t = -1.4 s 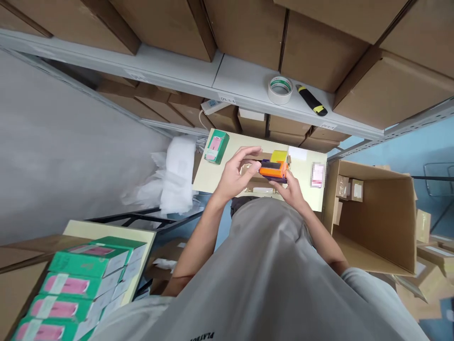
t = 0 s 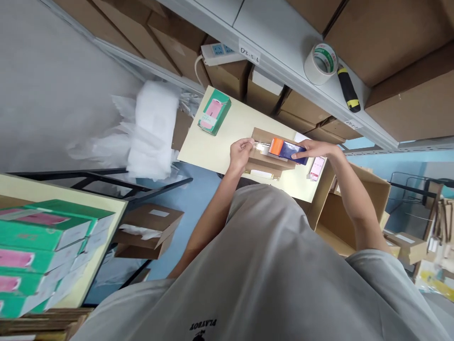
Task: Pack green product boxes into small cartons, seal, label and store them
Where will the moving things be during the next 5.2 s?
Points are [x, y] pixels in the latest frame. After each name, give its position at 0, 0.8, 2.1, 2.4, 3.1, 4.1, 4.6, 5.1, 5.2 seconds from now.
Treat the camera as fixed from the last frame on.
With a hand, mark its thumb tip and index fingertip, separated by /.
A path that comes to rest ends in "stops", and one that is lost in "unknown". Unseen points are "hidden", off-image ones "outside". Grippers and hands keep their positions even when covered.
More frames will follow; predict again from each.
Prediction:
orange and blue tape dispenser: [286, 150] [272, 147] [322, 169] [322, 169] [308, 166] [300, 168] stops
small brown carton: [270, 154] [270, 154] [270, 154] [270, 154] [270, 154] [270, 154] [255, 159] [263, 151] [268, 141]
left hand: [256, 139]/[253, 141] [246, 141]/[243, 143] [251, 145]/[248, 146] [250, 145]/[248, 146] [249, 147]/[247, 147] [237, 143]/[234, 143] [251, 154]/[238, 145] [237, 142]/[235, 138] [234, 140]/[233, 133]
right hand: [289, 161]/[295, 160] [272, 156]/[283, 158] [320, 173]/[331, 175] [317, 167]/[327, 168] [300, 171]/[301, 169] [295, 170]/[296, 162] [273, 159]/[283, 156] [269, 161]/[277, 159] [281, 160]/[288, 158]

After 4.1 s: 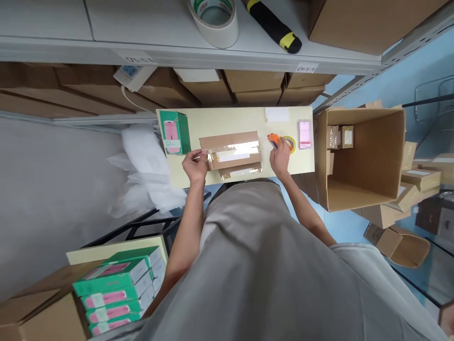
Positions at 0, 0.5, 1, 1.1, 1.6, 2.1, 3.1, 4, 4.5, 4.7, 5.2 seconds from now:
small brown carton: [231, 154] [231, 156] [229, 147] [227, 135] [233, 150] [225, 140] [221, 145] [224, 149] [224, 148] [227, 151] [227, 154]
left hand: [205, 151]/[202, 151] [225, 153]/[207, 152] [200, 151]/[197, 147] [195, 151]/[191, 145] [204, 166]/[206, 160] unknown
right hand: [276, 148]/[277, 139] [248, 149]/[259, 139] [236, 156]/[250, 147] [247, 150]/[259, 141] [261, 165]/[259, 159] [255, 139]/[255, 137] [238, 141]/[244, 126] [254, 153]/[263, 143] [260, 149]/[260, 154] [262, 148]/[263, 153] [268, 149]/[268, 148]

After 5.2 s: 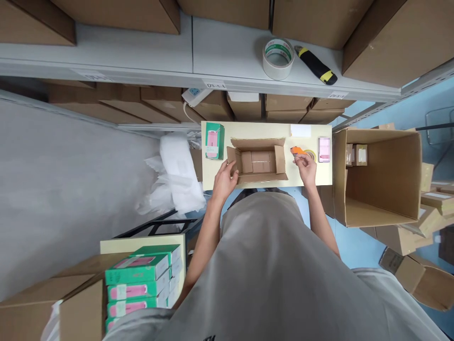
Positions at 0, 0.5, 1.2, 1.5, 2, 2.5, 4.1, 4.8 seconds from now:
small brown carton: [258, 160] [257, 160] [261, 161] [263, 159] [242, 184] [121, 326] outside outside
white foam wrapping sheet: hidden hidden hidden hidden hidden hidden [68, 321] outside
left hand: [237, 171]/[237, 161] [235, 169]/[236, 158] [234, 164]/[229, 161] [233, 164]/[231, 163] [206, 201]/[206, 202] outside outside outside
right hand: [296, 158]/[296, 157] [301, 187]/[301, 193] [284, 161]/[288, 154] [290, 161]/[291, 160] [279, 176]/[281, 175] [143, 285]/[159, 267] [71, 313]/[46, 315] outside

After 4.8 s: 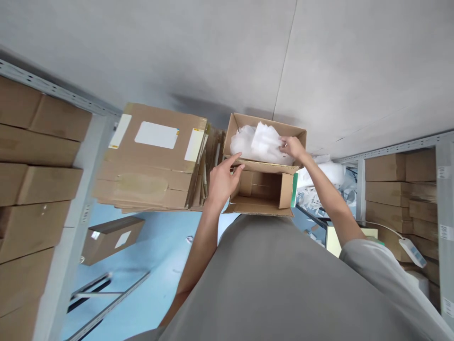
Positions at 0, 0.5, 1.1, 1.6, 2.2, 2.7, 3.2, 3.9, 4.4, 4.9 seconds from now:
small brown carton: [260, 189] [265, 200] [262, 191] [265, 182] [263, 184] [261, 189] [261, 194] [272, 210] [391, 287] [397, 328]
white foam wrapping sheet: [267, 141] [244, 185] [261, 184] [261, 184] [261, 184] [261, 184] [260, 185] [264, 189] [346, 248] [364, 294]
right hand: [281, 149]/[280, 148] [272, 192]/[265, 190] [288, 181]/[285, 182] unknown

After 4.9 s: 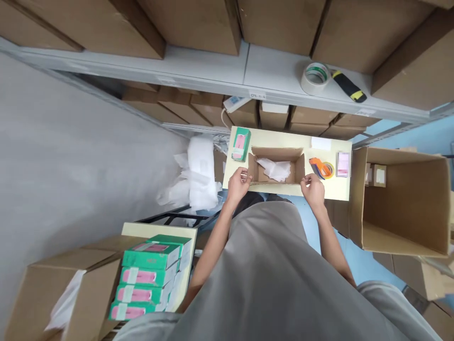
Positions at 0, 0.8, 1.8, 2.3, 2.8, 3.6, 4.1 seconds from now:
green and pink product box: [240, 144] [240, 144] [240, 144] [241, 142] [236, 120] [278, 165] [277, 166]
left hand: [250, 177]/[248, 174] [269, 167]/[272, 161] [271, 170]/[270, 164] [245, 156]/[231, 148] [248, 143]/[238, 138] [258, 173]/[266, 163] [264, 170]/[270, 163]
right hand: [303, 180]/[303, 180] [272, 167]/[272, 164] [290, 169]/[286, 161] [295, 169]/[292, 165] [294, 171]/[291, 167] [290, 174]/[293, 154] [291, 168]/[288, 162]

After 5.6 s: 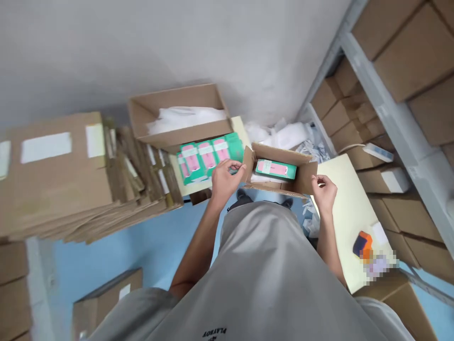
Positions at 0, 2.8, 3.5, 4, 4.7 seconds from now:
small brown carton: [279, 171] [199, 148] [152, 129] [136, 127] [127, 126]
green and pink product box: [276, 170] [208, 152] [179, 142] [173, 140] [168, 138]
left hand: [244, 167]/[242, 170] [175, 160]/[184, 168] [138, 158]/[135, 164] [127, 152]/[121, 152] [131, 146]/[142, 142]
right hand: [314, 176]/[313, 181] [230, 141]/[233, 146] [217, 120]/[226, 129] [196, 98]/[209, 109] [204, 126]/[205, 126]

